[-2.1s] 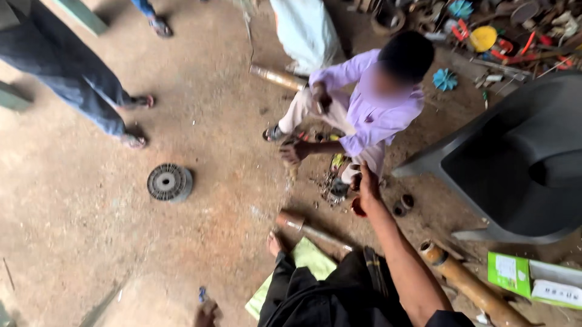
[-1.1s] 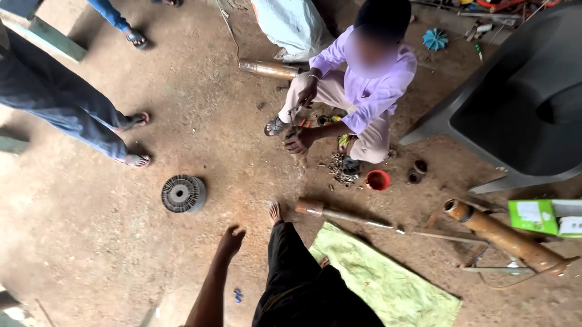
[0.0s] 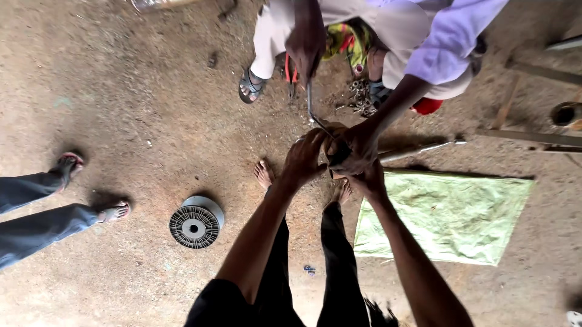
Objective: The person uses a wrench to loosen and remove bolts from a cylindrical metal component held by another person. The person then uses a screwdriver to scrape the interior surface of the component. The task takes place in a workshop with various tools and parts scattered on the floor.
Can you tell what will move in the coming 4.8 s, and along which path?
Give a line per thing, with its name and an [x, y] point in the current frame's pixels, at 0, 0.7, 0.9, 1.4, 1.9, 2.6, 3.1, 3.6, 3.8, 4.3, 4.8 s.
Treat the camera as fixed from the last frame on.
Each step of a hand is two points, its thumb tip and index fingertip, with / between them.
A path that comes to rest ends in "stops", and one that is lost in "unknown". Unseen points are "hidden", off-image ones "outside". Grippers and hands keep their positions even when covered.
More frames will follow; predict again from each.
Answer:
cylindrical metal pump housing: [337, 148] [331, 140] [334, 138] [341, 144] [344, 141] [342, 137] [339, 136] [339, 136] [351, 139] [353, 148] [358, 148]
left hand: [328, 170]/[329, 128] [331, 170]/[335, 116] [333, 162]/[334, 113] [337, 154]/[331, 145] [344, 158]/[331, 131] [343, 154]/[326, 123] [343, 149]/[325, 118] [337, 150]/[321, 127] [349, 150]/[342, 118] [354, 165]/[347, 119] [355, 157]/[350, 118]
right hand: [342, 169]/[352, 147] [321, 169]/[334, 139] [318, 158]/[329, 132] [321, 165]/[353, 124] [326, 162]/[354, 119] [326, 161]/[346, 114] [325, 160]/[344, 112] [322, 161]/[339, 115] [330, 158]/[354, 122] [338, 176]/[365, 130] [339, 168]/[365, 134]

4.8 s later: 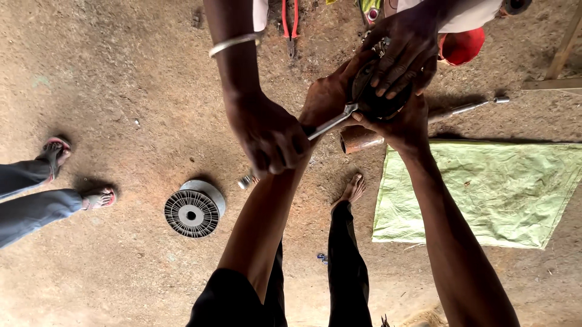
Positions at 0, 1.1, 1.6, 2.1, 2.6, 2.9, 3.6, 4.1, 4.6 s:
cylindrical metal pump housing: [381, 90] [385, 81] [381, 79] [373, 81] [366, 74] [375, 73] [366, 67] [352, 69] [356, 70]
left hand: [376, 108]/[368, 49] [382, 121]/[378, 49] [373, 117]/[361, 46] [370, 101]/[355, 40] [364, 106]/[356, 41] [373, 98]/[363, 35] [365, 93]/[350, 33] [355, 92]/[333, 48] [360, 94]/[339, 34]
right hand: [354, 119]/[391, 69] [388, 139]/[416, 120] [355, 137]/[421, 80] [342, 112]/[402, 65] [344, 112]/[394, 65] [347, 107]/[402, 62] [339, 103]/[370, 66] [325, 106]/[377, 45] [330, 110]/[380, 51]

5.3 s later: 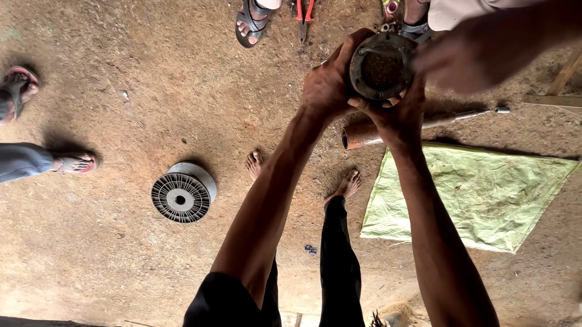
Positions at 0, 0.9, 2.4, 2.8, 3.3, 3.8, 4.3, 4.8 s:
cylindrical metal pump housing: [382, 67] [396, 75] hidden [395, 55] [381, 74] [399, 71] [400, 80] [383, 82]
L-shaped hex key: [386, 55] [386, 55] hidden [389, 52] [379, 14] [398, 60] [386, 86] [394, 80]
left hand: [377, 94]/[370, 31] [392, 105]/[383, 39] [407, 114]/[381, 39] [403, 96]/[373, 23] [397, 102]/[373, 30] [408, 115]/[385, 38] [401, 120]/[384, 45] [395, 105]/[381, 50]
right hand: [354, 109]/[407, 57] [367, 115]/[423, 53] [340, 50]/[352, 36] [381, 81]/[409, 82] [366, 34]/[381, 24] [391, 117]/[413, 79] [353, 158]/[370, 121] [359, 87]/[373, 51]

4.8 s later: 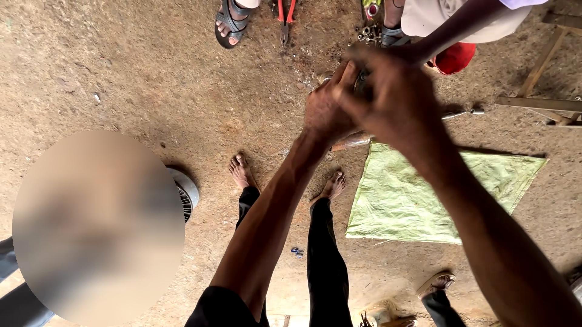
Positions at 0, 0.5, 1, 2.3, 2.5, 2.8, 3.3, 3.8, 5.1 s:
cylindrical metal pump housing: [366, 86] [387, 89] [376, 93] [385, 98] [381, 100] [387, 92] [393, 91] [394, 88] [378, 83]
L-shaped hex key: [378, 87] [385, 81] [390, 56] [390, 45] [391, 52] [390, 109] [434, 71] [388, 159] [356, 176]
left hand: [377, 109]/[362, 54] [392, 123]/[374, 51] [381, 124]/[365, 53] [395, 128]/[382, 56] [401, 125]/[380, 53] [392, 126]/[382, 51] [393, 123]/[384, 51] [393, 129]/[382, 52] [383, 118]/[370, 48]
right hand: [342, 93]/[355, 57] [377, 138]/[397, 97] [377, 58]/[390, 68] [407, 46]/[385, 33] [379, 68]/[382, 61] [408, 93]/[388, 94] [402, 80]/[402, 77] [400, 151]/[382, 156] [363, 173]/[357, 174]

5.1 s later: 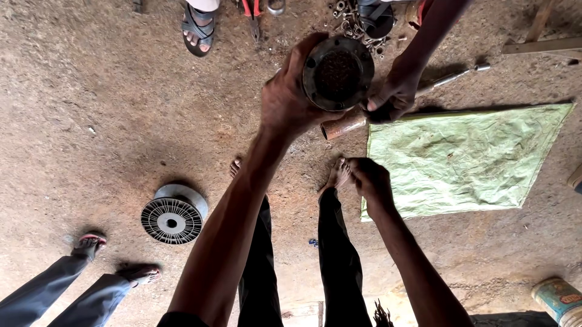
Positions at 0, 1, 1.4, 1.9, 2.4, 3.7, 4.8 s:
cylindrical metal pump housing: [337, 74] [331, 67] [334, 70] [321, 81] [313, 78] hidden [349, 72]
L-shaped hex key: [348, 167] [368, 149] [360, 149] [368, 143] [352, 146] [361, 142] hidden
small dark bolt: hidden [360, 139] [359, 136] [366, 136] [347, 140] hidden hidden
left hand: [353, 108]/[319, 38] [349, 99]/[310, 31] [351, 104]/[311, 35] [348, 106]/[308, 37] [346, 95]/[306, 38] [347, 107]/[322, 80] [359, 115]/[330, 46]
right hand: [353, 164]/[347, 165] [372, 153]/[349, 159] [366, 148]/[350, 148] [363, 147]/[348, 146] [355, 152]/[342, 148] [369, 148]/[352, 149] [397, 164]/[393, 178]

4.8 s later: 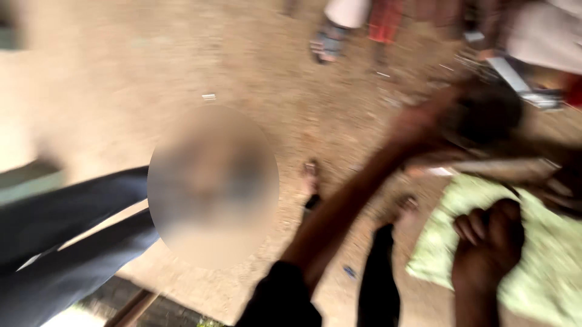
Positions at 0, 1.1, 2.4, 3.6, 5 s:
cylindrical metal pump housing: [482, 114] [470, 129] [475, 131] [478, 129] [470, 115]
L-shaped hex key: hidden [518, 124] [535, 133] [532, 130] [537, 120]
left hand: [476, 156]/[472, 85] [465, 165]/[468, 92] [467, 174]/[478, 93] [467, 171]/[479, 91] [503, 145]/[485, 87]
right hand: [517, 211]/[505, 223] [526, 125]/[524, 132] [524, 136]/[540, 136] [526, 132]/[541, 131] [533, 118]/[535, 131]

